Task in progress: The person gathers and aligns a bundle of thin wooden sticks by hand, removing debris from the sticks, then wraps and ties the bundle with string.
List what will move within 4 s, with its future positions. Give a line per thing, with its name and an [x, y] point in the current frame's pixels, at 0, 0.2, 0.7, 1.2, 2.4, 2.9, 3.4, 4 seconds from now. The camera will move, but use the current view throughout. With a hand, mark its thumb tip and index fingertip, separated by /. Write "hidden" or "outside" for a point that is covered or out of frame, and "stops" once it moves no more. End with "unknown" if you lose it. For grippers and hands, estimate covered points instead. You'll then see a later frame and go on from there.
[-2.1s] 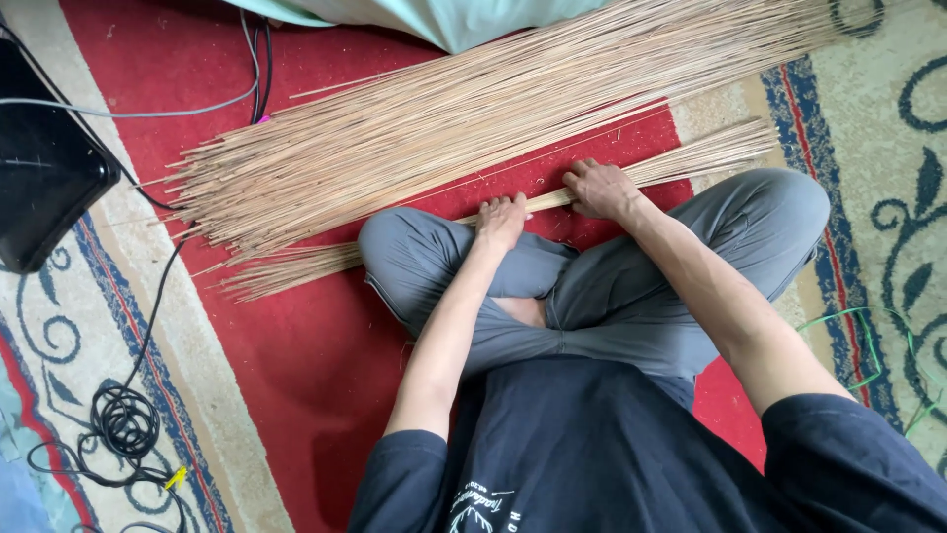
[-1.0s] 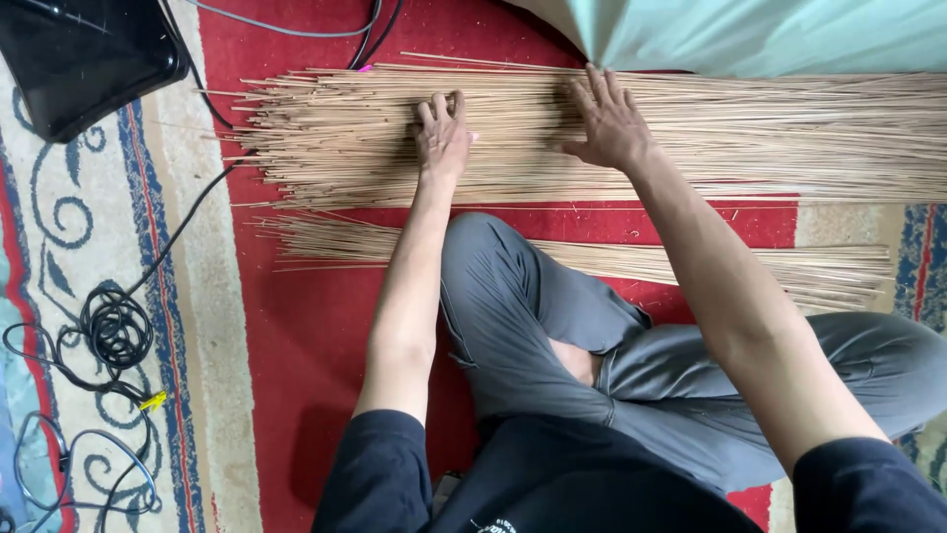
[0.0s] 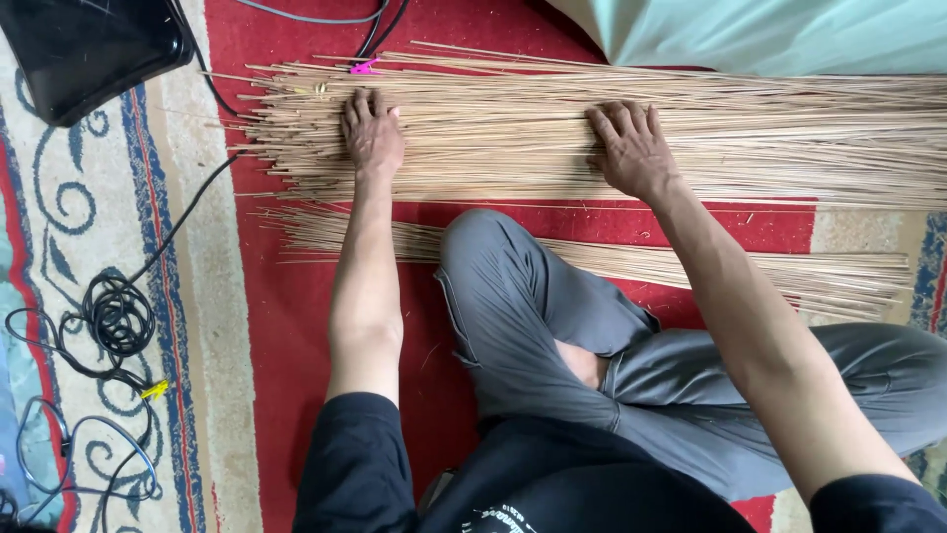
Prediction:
short yellowish tying string: [320, 89] [320, 89] [320, 89] [320, 89] [300, 113] [275, 126] [307, 150] [133, 180]
left hand: [394, 110]/[374, 89] [402, 111]/[382, 98] [368, 127]/[352, 111] [389, 135]/[375, 127] [311, 140]/[311, 130] [288, 141]/[285, 137] [327, 166]/[319, 158] [171, 183]/[159, 183]
right hand: [587, 156]/[593, 105] [547, 170]/[559, 89] [512, 181]/[520, 126] [429, 184]/[427, 136] [432, 181]/[422, 145] [403, 149]/[401, 146] [428, 187]/[422, 151] [476, 158]/[456, 152]

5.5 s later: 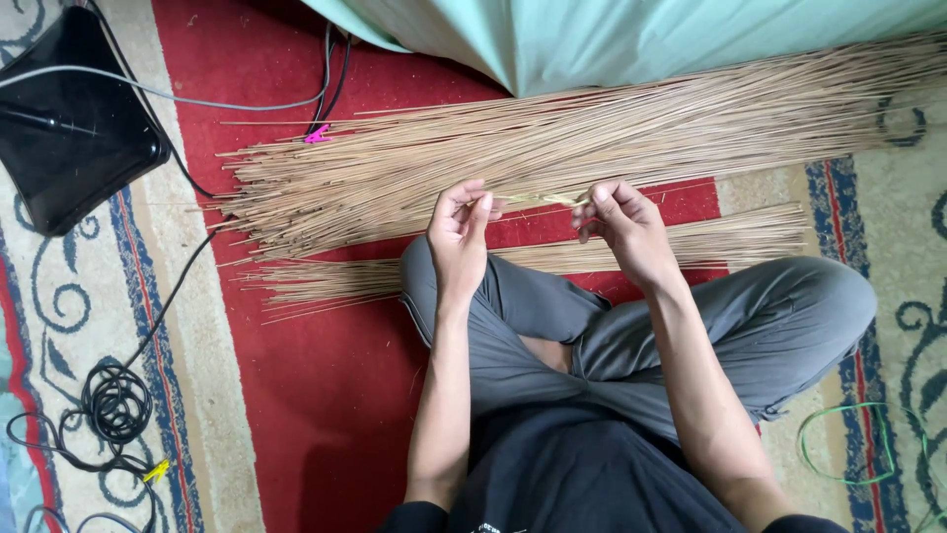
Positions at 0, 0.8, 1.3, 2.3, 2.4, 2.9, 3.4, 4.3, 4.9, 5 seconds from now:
small bundle of thin wooden sticks: [555, 259] [555, 259] [555, 259] [575, 241] [571, 244] [559, 245] [560, 245] [508, 167] [540, 99] [573, 84]
short yellowish tying string: [545, 198] [592, 220] [570, 221] [820, 238] [807, 242] [687, 224] [653, 203] hidden hidden hidden
left hand: [488, 199]/[484, 184] [588, 219]/[593, 180] [503, 195]/[510, 190] [619, 271]/[653, 220] [620, 274]/[646, 219] [593, 266]/[598, 229] [588, 254]/[587, 230] [614, 218]/[648, 199] [649, 103]/[649, 85] [692, 98]/[704, 70]
right hand: [596, 188]/[585, 200] [580, 232]/[590, 190] [635, 222]/[643, 206] [847, 231]/[853, 229] [834, 238]/[838, 236] [693, 218]/[677, 207] [612, 256]/[610, 235] [603, 202]/[615, 198] [579, 179]/[598, 189] [580, 181]/[599, 190]

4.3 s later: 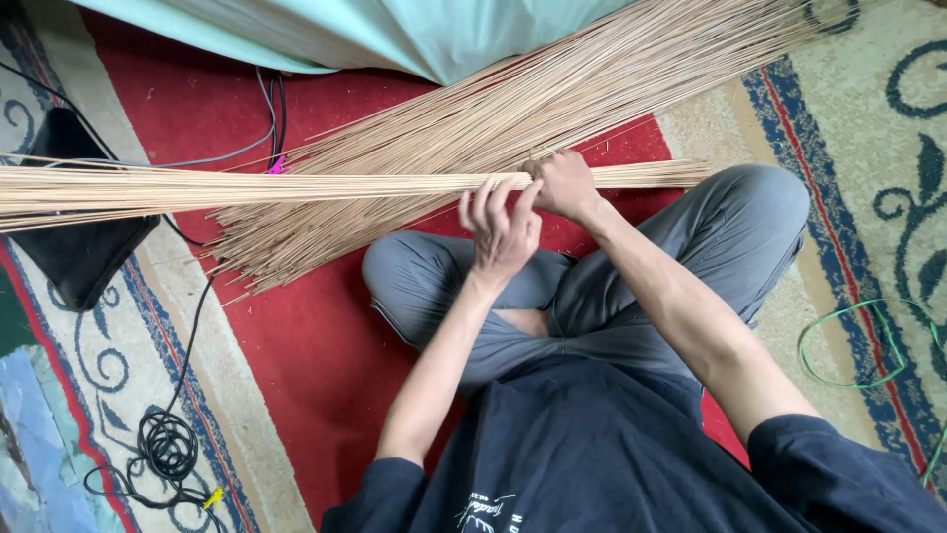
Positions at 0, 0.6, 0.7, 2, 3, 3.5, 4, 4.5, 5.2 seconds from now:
small bundle of thin wooden sticks: [429, 185] [394, 126] [412, 106] [490, 92] [515, 110] [503, 96] [555, 98] [506, 110] [500, 120]
short yellowish tying string: hidden hidden hidden hidden hidden hidden hidden [583, 194] [562, 182]
left hand: [522, 205]/[539, 179] [438, 108]/[433, 93] [460, 94]/[457, 69] [542, 148]/[530, 191] [575, 169]/[561, 210] [553, 153]/[546, 191] [564, 162]/[556, 199] [545, 160]/[545, 194] [541, 157]/[546, 184]
right hand: [530, 190]/[542, 184] [467, 181]/[490, 184] [466, 183]/[489, 185] [577, 248]/[588, 233] [500, 214]/[504, 188] [534, 216]/[535, 188] [528, 207]/[521, 182] [588, 203]/[567, 159] [577, 173]/[588, 150]

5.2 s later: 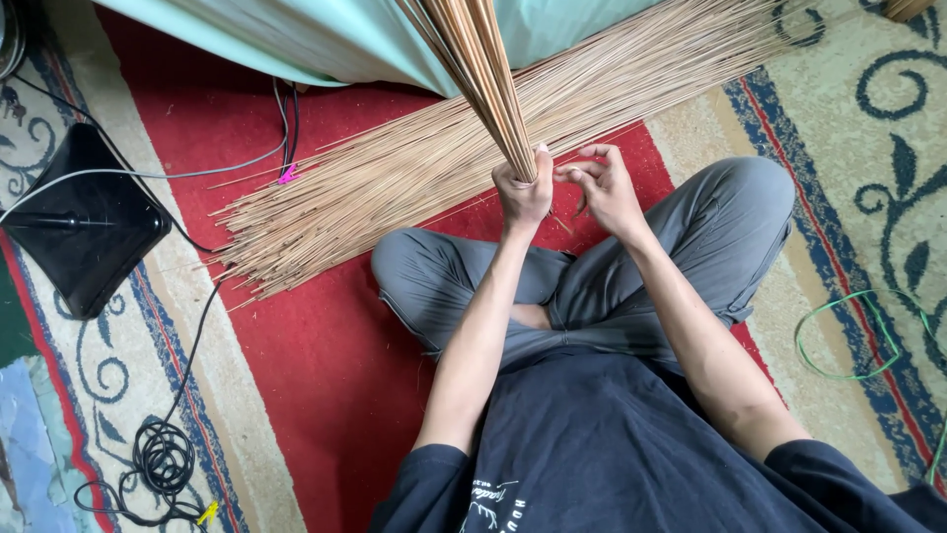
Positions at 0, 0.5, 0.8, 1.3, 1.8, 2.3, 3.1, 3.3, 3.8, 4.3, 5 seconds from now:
small bundle of thin wooden sticks: [500, 118] [499, 121] [494, 120] [476, 118] [477, 119] stops
short yellowish tying string: [559, 181] [553, 182] [557, 158] [544, 191] [540, 193] [538, 196] [535, 202] [537, 194] [537, 197] [534, 203] [544, 195]
left hand: [539, 152]/[544, 177] [541, 152]/[546, 176] [537, 150]/[539, 175] [529, 145]/[533, 175] [538, 144]/[537, 177] [538, 141]/[538, 173] [566, 155]/[555, 180] [555, 151]/[544, 186] [551, 149]/[542, 186] [542, 137]/[539, 178] [539, 138]/[535, 179]
right hand: [573, 172]/[583, 150] [541, 179]/[539, 171] [560, 162]/[561, 159] [527, 207]/[525, 192] [511, 214]/[529, 188] [515, 216]/[533, 192] [546, 202]/[538, 182] [544, 205]/[537, 181] [542, 204]/[539, 179] [534, 211]/[541, 199] [553, 208]/[549, 210]

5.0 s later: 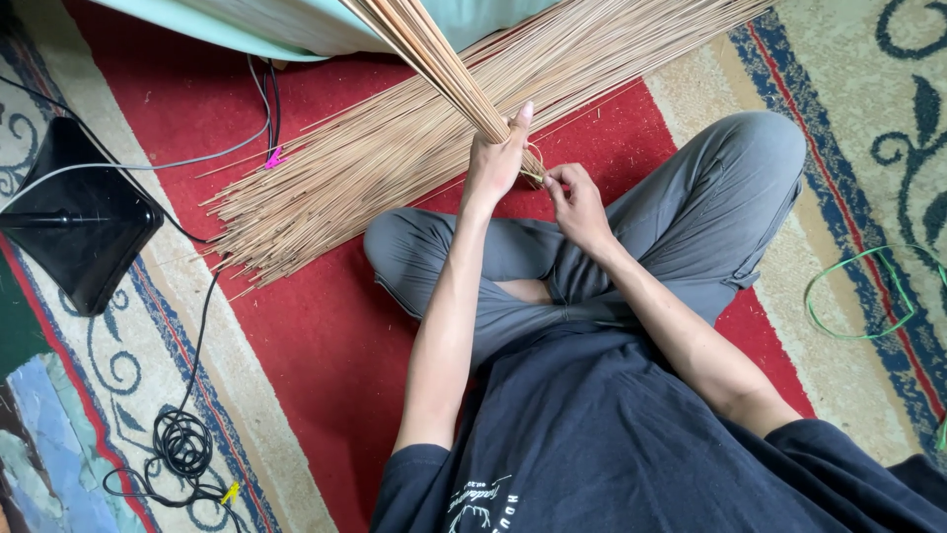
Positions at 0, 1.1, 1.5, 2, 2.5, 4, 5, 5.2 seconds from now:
small bundle of thin wooden sticks: [465, 93] [466, 95] [472, 103] [485, 99] [478, 100] [482, 98] stops
short yellowish tying string: [539, 166] [540, 144] [540, 147] [538, 151] [534, 163] [505, 181] [528, 137] [525, 129]
left hand: [526, 107]/[525, 152] [532, 127]/[530, 154] [539, 134]/[537, 160] [538, 141]/[539, 156] [532, 136]/[534, 153] [534, 147]/[533, 169] stops
right hand: [548, 179]/[544, 181] [562, 113]/[558, 120] [548, 110]/[546, 110] [532, 112]/[521, 105] [534, 172]/[547, 161] [498, 192]/[489, 192] [524, 149]/[511, 143] [528, 128]/[527, 126]

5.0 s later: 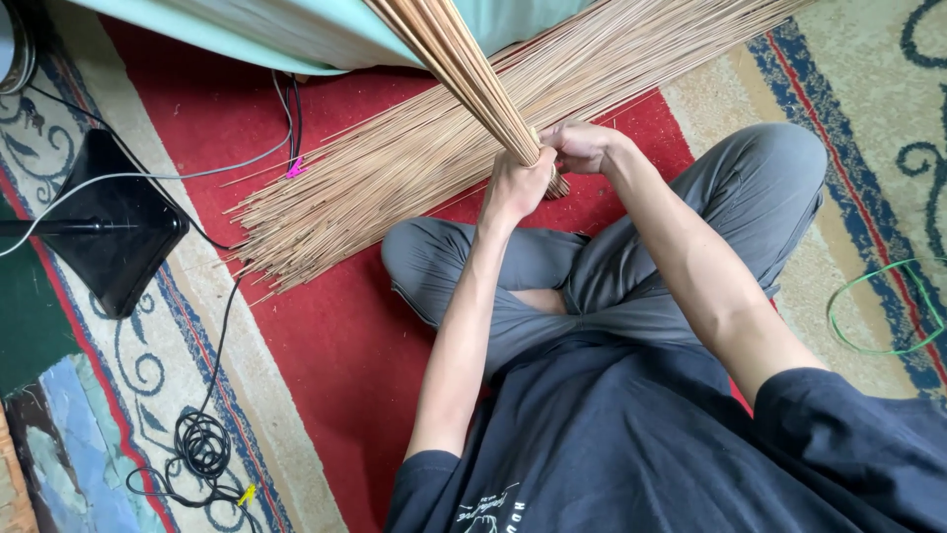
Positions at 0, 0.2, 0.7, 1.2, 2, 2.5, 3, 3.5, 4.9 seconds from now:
small bundle of thin wooden sticks: [491, 107] [495, 107] [508, 106] [479, 118] [472, 112] [471, 110] [472, 116] [463, 124] [467, 131]
short yellowish tying string: [539, 139] [536, 131] [553, 122] [566, 133] [560, 161] [556, 181] [562, 181] [585, 154] [586, 148]
left hand: [550, 153]/[550, 174] [548, 147]/[548, 167] [552, 148]/[555, 167] [552, 150]/[563, 135] [543, 139]/[553, 152] [541, 139]/[556, 144] [547, 145]/[559, 158] [561, 160]/[556, 146] [566, 175]/[565, 160]
right hand: [535, 151]/[522, 145] [539, 131]/[538, 129] [563, 114]/[558, 112] [573, 127]/[569, 123] [562, 135]/[562, 117] [538, 195]/[573, 152] [505, 195]/[532, 149] [505, 201]/[523, 171] [526, 194]/[532, 165]

